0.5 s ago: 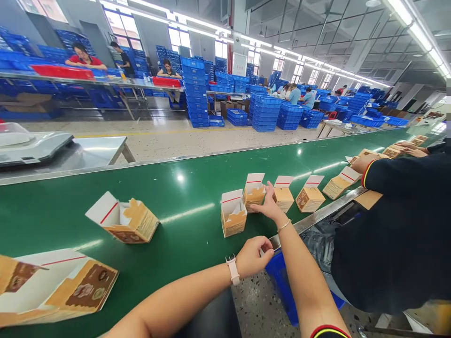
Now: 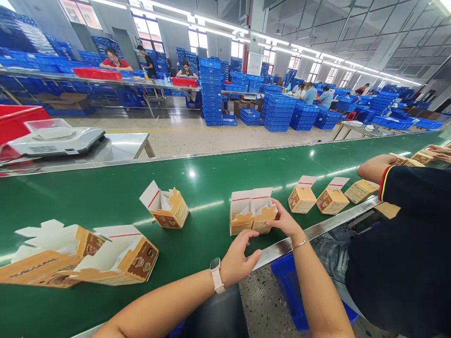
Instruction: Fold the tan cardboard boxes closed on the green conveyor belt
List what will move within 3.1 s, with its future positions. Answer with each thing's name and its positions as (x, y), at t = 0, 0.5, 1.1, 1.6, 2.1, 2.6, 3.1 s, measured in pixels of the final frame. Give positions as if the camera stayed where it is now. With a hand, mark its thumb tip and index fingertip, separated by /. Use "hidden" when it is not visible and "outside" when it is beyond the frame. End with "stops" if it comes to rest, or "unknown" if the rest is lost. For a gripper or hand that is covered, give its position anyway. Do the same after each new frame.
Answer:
tan cardboard box: (264, 212) (249, 217) (272, 216) (283, 214) (292, 210) (306, 205) (306, 205)
tan cardboard box: (241, 215) (241, 215) (241, 215) (241, 215) (241, 215) (266, 197) (275, 197)
left hand: (254, 250)/(257, 239) (243, 245)/(236, 226) (268, 227)/(271, 210) (279, 207)/(274, 197) (290, 206)/(282, 200) (264, 205)/(260, 192) (271, 195)/(265, 187)
right hand: (266, 225)/(266, 200) (248, 232)/(269, 210) (272, 224)/(268, 214) (285, 208)/(287, 204) (294, 204)/(295, 204) (269, 200)/(268, 191) (275, 194)/(282, 193)

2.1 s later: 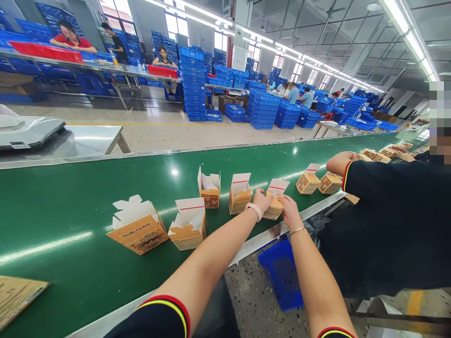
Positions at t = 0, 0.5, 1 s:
tan cardboard box: (275, 201) (286, 195) (286, 195)
tan cardboard box: (240, 195) (252, 188) (260, 189)
left hand: (274, 198)/(267, 193) (250, 198)/(246, 186) (256, 189)/(251, 181)
right hand: (278, 196)/(278, 196) (254, 193)/(254, 185) (260, 188)/(267, 186)

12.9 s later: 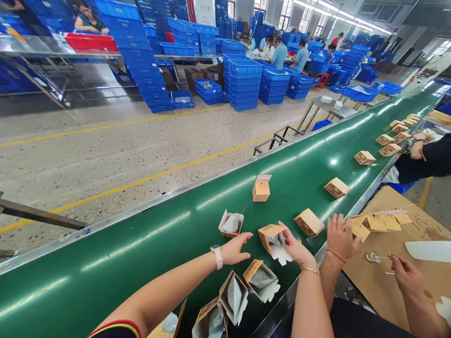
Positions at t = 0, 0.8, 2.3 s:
tan cardboard box: hidden (264, 229) (281, 216)
tan cardboard box: (230, 223) (230, 223) (264, 200)
left hand: (250, 257)/(255, 238) (255, 242)/(260, 234) (264, 212)/(263, 196)

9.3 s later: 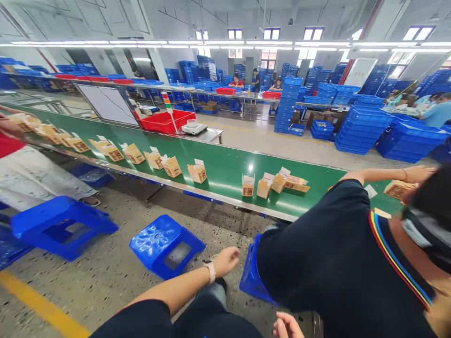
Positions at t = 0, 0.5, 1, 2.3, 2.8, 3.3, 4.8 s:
tan cardboard box: (248, 186) (255, 180) (261, 196) (229, 165) (229, 165) (238, 176) (257, 191)
left hand: (236, 262)/(241, 257) (251, 211)/(252, 193) (252, 223)/(254, 212) (258, 165)/(264, 162) (217, 198)/(220, 192) (238, 199)/(242, 197) (201, 179)/(196, 188)

